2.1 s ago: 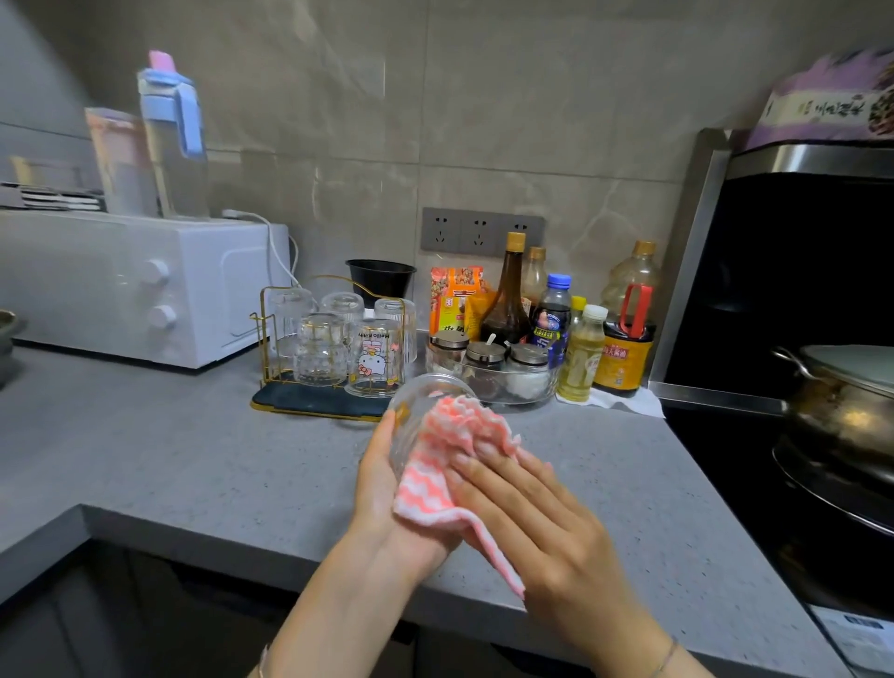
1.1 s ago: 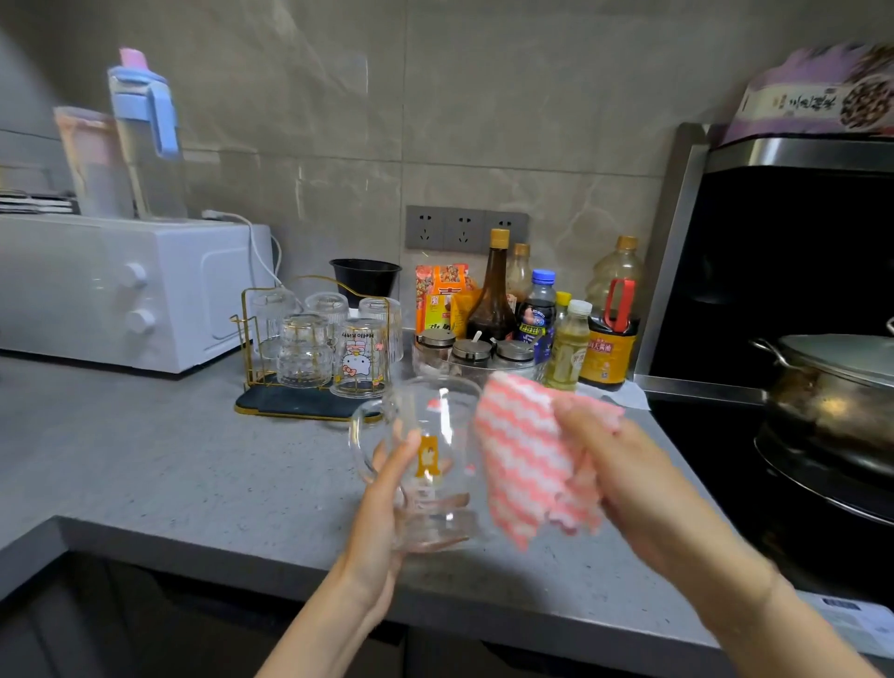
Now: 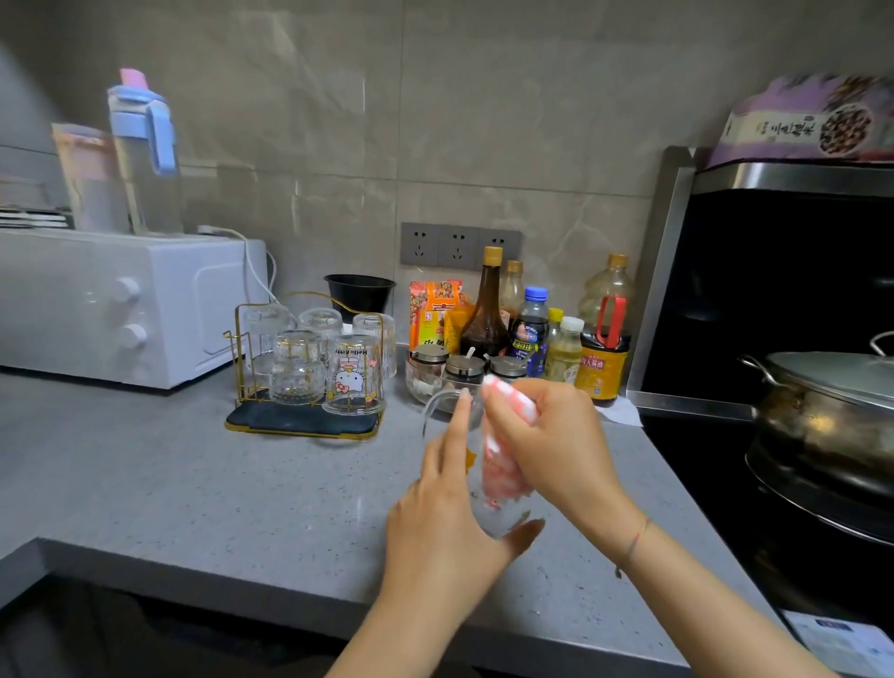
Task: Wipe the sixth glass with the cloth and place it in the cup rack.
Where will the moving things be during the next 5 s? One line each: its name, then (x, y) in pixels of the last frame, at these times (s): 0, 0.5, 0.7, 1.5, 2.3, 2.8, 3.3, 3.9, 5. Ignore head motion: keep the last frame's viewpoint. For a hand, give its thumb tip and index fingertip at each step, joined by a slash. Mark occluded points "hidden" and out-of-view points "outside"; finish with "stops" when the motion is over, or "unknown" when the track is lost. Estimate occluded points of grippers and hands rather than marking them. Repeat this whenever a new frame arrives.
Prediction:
clear glass mug with handle and cartoon prints: (489, 482) (495, 498) (497, 498) (487, 497) (498, 480) (511, 464) (482, 454) (482, 451) (471, 482)
pink and white striped cloth: (506, 440) (514, 447) (518, 447) (507, 433) (522, 434) (543, 418) (525, 416) (523, 416) (493, 422)
left hand: (558, 505)/(453, 377) (527, 540)/(496, 442) (516, 523)/(499, 444) (493, 554)/(520, 503) (506, 491)/(508, 449) (516, 406)/(535, 421) (459, 418)/(515, 426) (535, 485)/(464, 374) (504, 490)/(489, 425)
right hand: (486, 373)/(504, 432) (495, 388)/(489, 409) (503, 396)/(499, 419) (488, 392)/(477, 418) (529, 378)/(499, 397) (535, 359)/(514, 391) (539, 352)/(501, 387) (504, 353)/(515, 410) (494, 367)/(463, 393)

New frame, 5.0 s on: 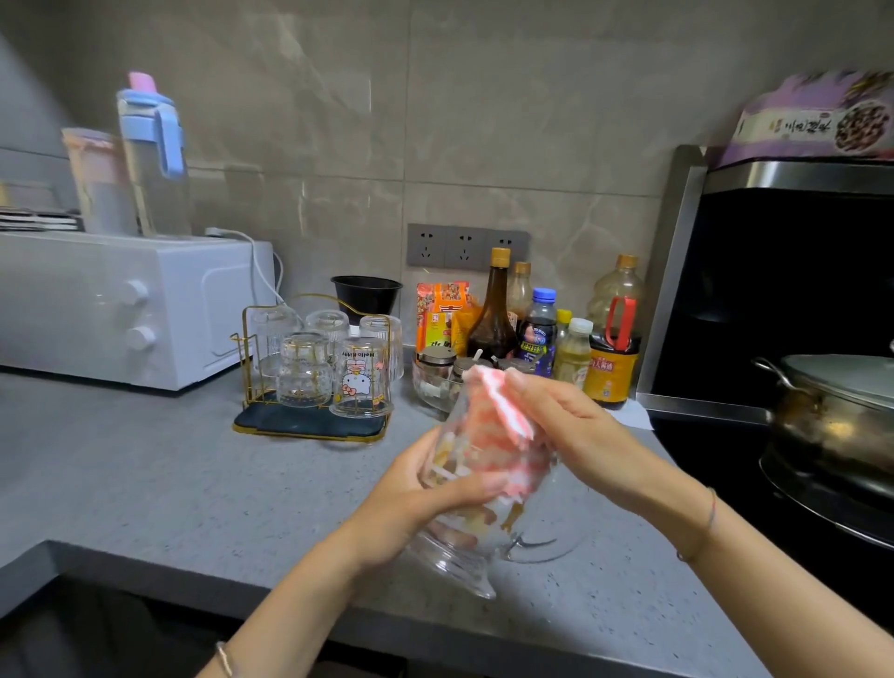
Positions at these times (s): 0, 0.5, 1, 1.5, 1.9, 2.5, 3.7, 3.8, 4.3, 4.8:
clear glass mug with handle and cartoon prints: (482, 489) (426, 478) (389, 482) (351, 452) (267, 384) (181, 285) (238, 375) stops
pink and white striped cloth: (503, 426) (499, 425) (521, 504) (521, 504) (521, 504) (521, 504) (521, 504) (521, 504) (521, 504) (518, 514)
left hand: (516, 498)/(500, 431) (442, 488)/(438, 431) (402, 448)/(389, 450) (358, 423)/(309, 409) (210, 364)/(243, 376) (217, 427)/(204, 432) (219, 441)/(207, 425) (220, 440)/(209, 427) (295, 435)/(294, 426) (482, 481)/(482, 461)
right hand: (506, 372)/(473, 397) (516, 412)/(494, 417) (538, 474)/(548, 506) (399, 481)/(383, 487) (300, 413)/(320, 394) (169, 252)/(228, 227) (211, 345)/(241, 316) (210, 344)/(240, 313) (316, 363)/(318, 333) (526, 502)/(531, 497)

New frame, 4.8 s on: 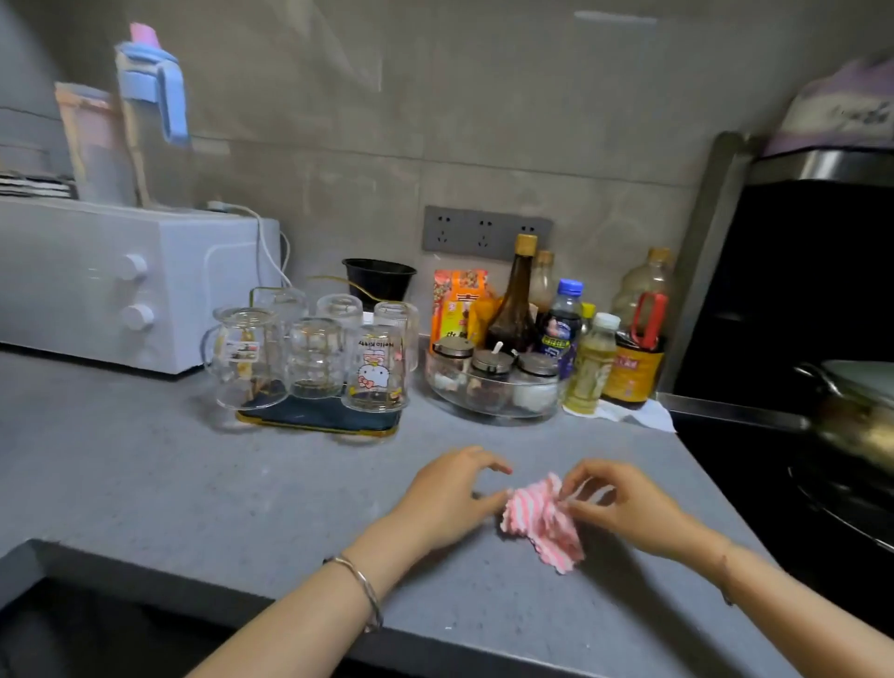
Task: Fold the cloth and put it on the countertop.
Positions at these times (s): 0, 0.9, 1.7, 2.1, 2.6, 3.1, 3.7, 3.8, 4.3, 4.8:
pink and white striped cloth: (542, 520) (533, 475) (525, 405) (533, 610) (529, 593) (543, 574) (544, 523) (545, 517) (519, 399) (511, 561)
left hand: (512, 487)/(511, 464) (543, 354)/(550, 375) (469, 321)/(480, 336) (468, 532)/(469, 552) (478, 544)/(479, 517) (468, 592)/(470, 587) (507, 441)/(520, 444) (517, 417)/(528, 419) (524, 362)/(531, 359) (513, 552)/(515, 548)
right hand: (558, 511)/(566, 506) (575, 449)/(578, 462) (615, 399)/(601, 404) (626, 617)/(619, 627) (593, 567)/(598, 542) (469, 631)/(479, 599) (565, 464)/(542, 453) (579, 437)/(550, 428) (568, 383)/(554, 378) (566, 585)/(561, 574)

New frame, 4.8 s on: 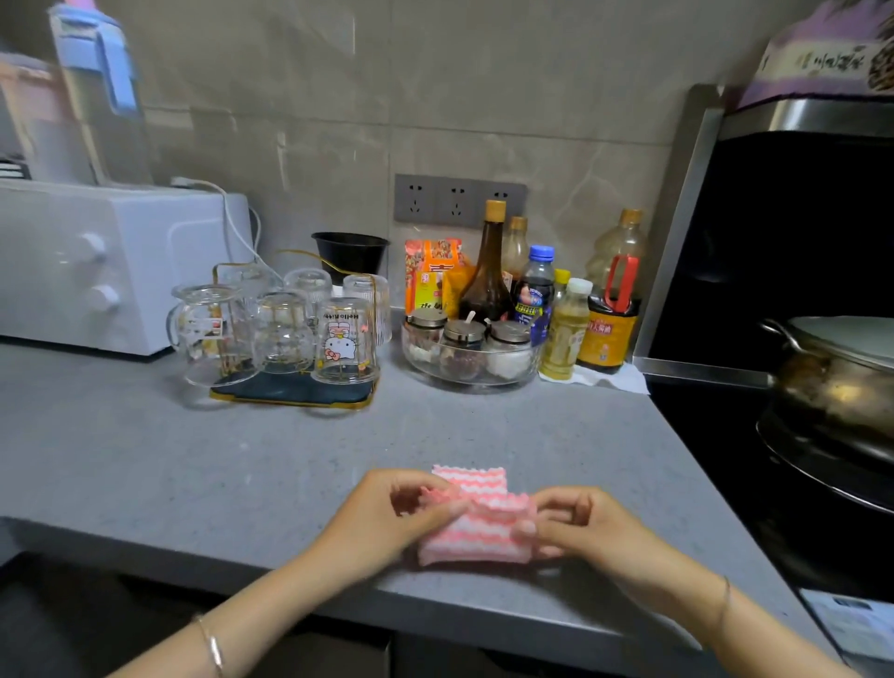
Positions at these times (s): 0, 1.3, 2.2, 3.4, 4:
pink and white striped cloth: (475, 520) (468, 520) (463, 512) (398, 389) (398, 391)
left hand: (466, 509)/(468, 505) (438, 517)/(444, 518) (423, 479)/(418, 455) (372, 433)/(366, 414) (372, 433)/(366, 416)
right hand: (518, 537)/(513, 528) (507, 523)/(494, 516) (452, 512)/(463, 504) (399, 389)/(405, 387) (404, 398)/(414, 394)

